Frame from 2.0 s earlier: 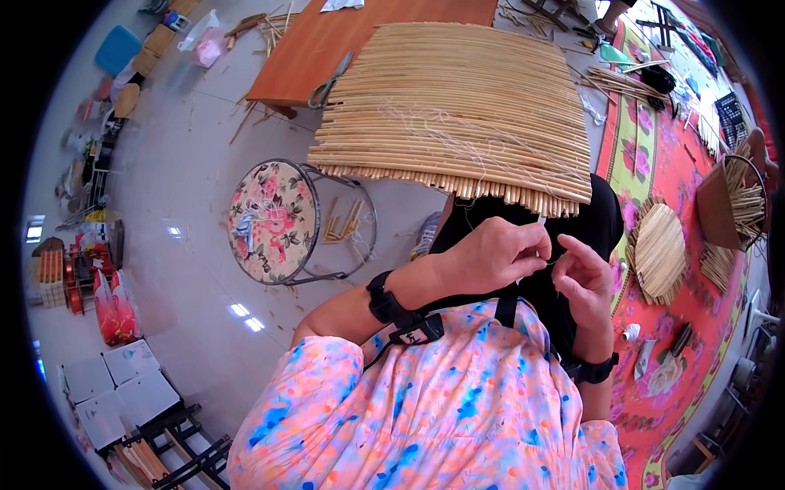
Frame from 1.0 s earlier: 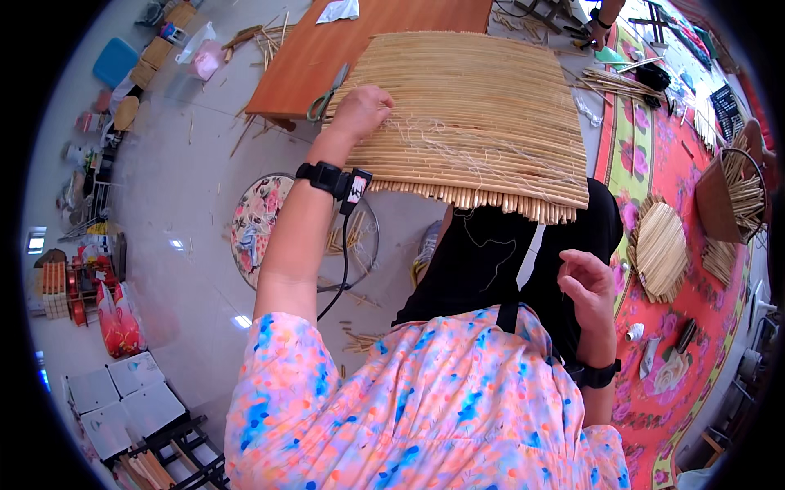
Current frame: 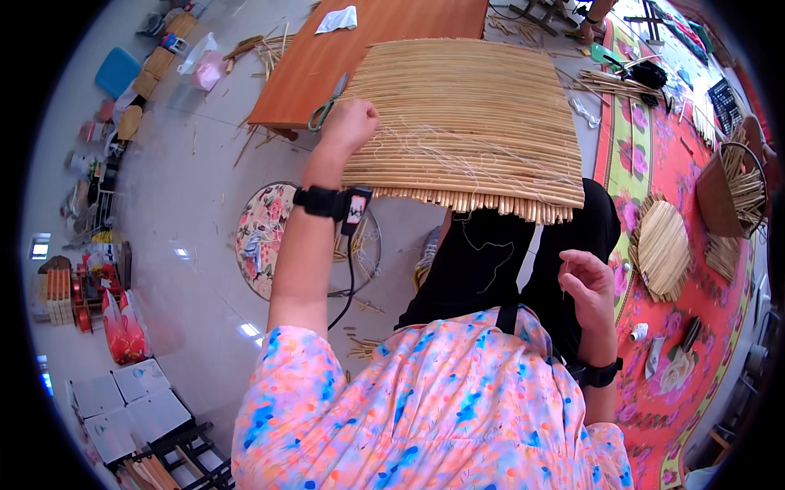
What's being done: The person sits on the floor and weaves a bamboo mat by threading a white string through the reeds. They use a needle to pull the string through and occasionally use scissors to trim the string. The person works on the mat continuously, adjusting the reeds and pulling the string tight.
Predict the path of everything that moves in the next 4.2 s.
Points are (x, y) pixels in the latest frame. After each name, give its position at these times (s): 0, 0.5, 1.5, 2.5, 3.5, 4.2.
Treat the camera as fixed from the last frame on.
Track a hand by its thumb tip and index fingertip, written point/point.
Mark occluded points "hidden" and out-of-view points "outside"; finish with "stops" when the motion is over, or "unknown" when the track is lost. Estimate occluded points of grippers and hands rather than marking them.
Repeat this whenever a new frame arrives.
white string: (429, 148) (436, 149) (514, 175) (515, 176) (504, 178) (504, 179)
left hand: (379, 124)/(376, 123) (400, 104)/(393, 106) (537, 230)/(534, 230) (547, 226)/(547, 224) (559, 243)/(551, 243) (544, 226)/(540, 225)
right hand: (562, 277)/(562, 254) (563, 278)/(565, 254) (557, 233)/(553, 213) (547, 246)/(544, 239) (561, 231)/(568, 242) (536, 247)/(543, 246)

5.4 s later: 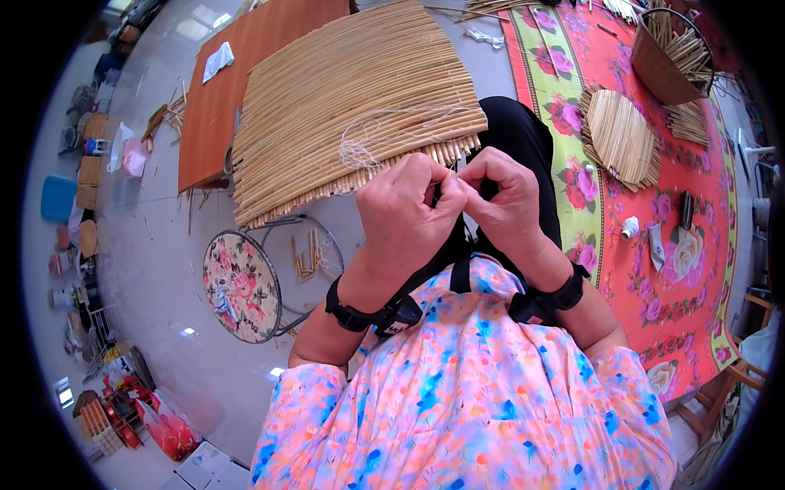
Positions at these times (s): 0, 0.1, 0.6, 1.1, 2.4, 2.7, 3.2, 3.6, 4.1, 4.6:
left hand: (450, 174)/(439, 180) (451, 176)/(440, 183) (453, 180)/(441, 187) (452, 178)/(443, 183) (448, 176)/(447, 175) (446, 175)/(446, 178) (455, 181)/(454, 185) stops
right hand: (454, 183)/(464, 182) (454, 183)/(465, 183) (454, 183)/(467, 182) (455, 184)/(468, 183) (456, 187)/(464, 184) (455, 186)/(458, 178) (464, 176)/(459, 172) (466, 173)/(458, 173) (468, 174)/(460, 173) (475, 167)/(464, 163)

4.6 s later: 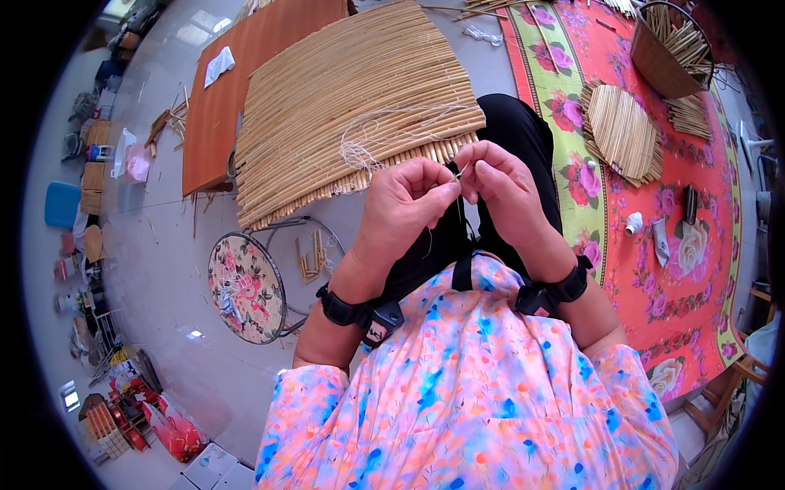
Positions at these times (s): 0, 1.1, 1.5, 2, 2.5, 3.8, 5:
white string: (367, 146) (363, 145) (357, 152) (340, 149) (369, 135) (364, 140) (612, 98)
long metal needle: (459, 206) (457, 202) (425, 180) (306, 16) hidden hidden hidden
left hand: (454, 185)/(454, 186) (424, 179)/(429, 168) (342, 169)/(339, 152) (355, 157)/(337, 142) (378, 138)/(374, 139) (292, 133)/(296, 144) (629, 88)/(617, 82)
right hand: (472, 165)/(461, 161) (468, 185)/(464, 184) (427, 132)/(420, 137) outside unknown

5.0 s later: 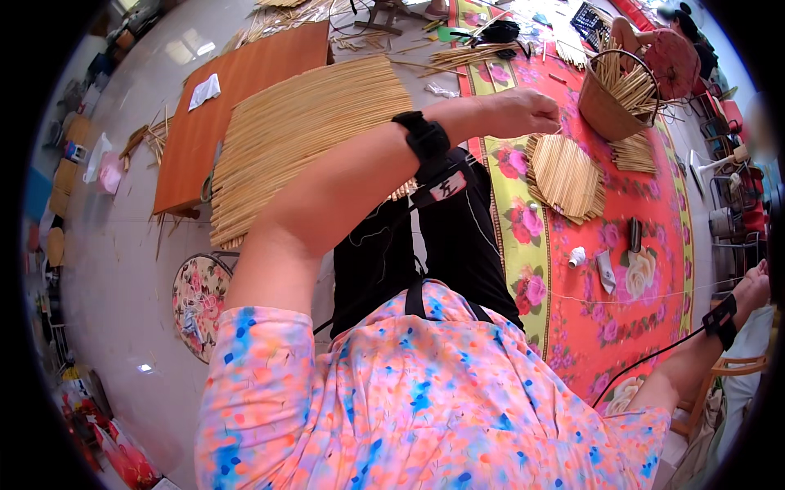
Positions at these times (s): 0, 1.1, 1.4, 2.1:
white string: (552, 145) (314, 137) (309, 138) (279, 148)
left hand: (558, 131)/(549, 129) (241, 65)/(243, 67) (237, 84)/(231, 81) (455, 143)/(463, 81)

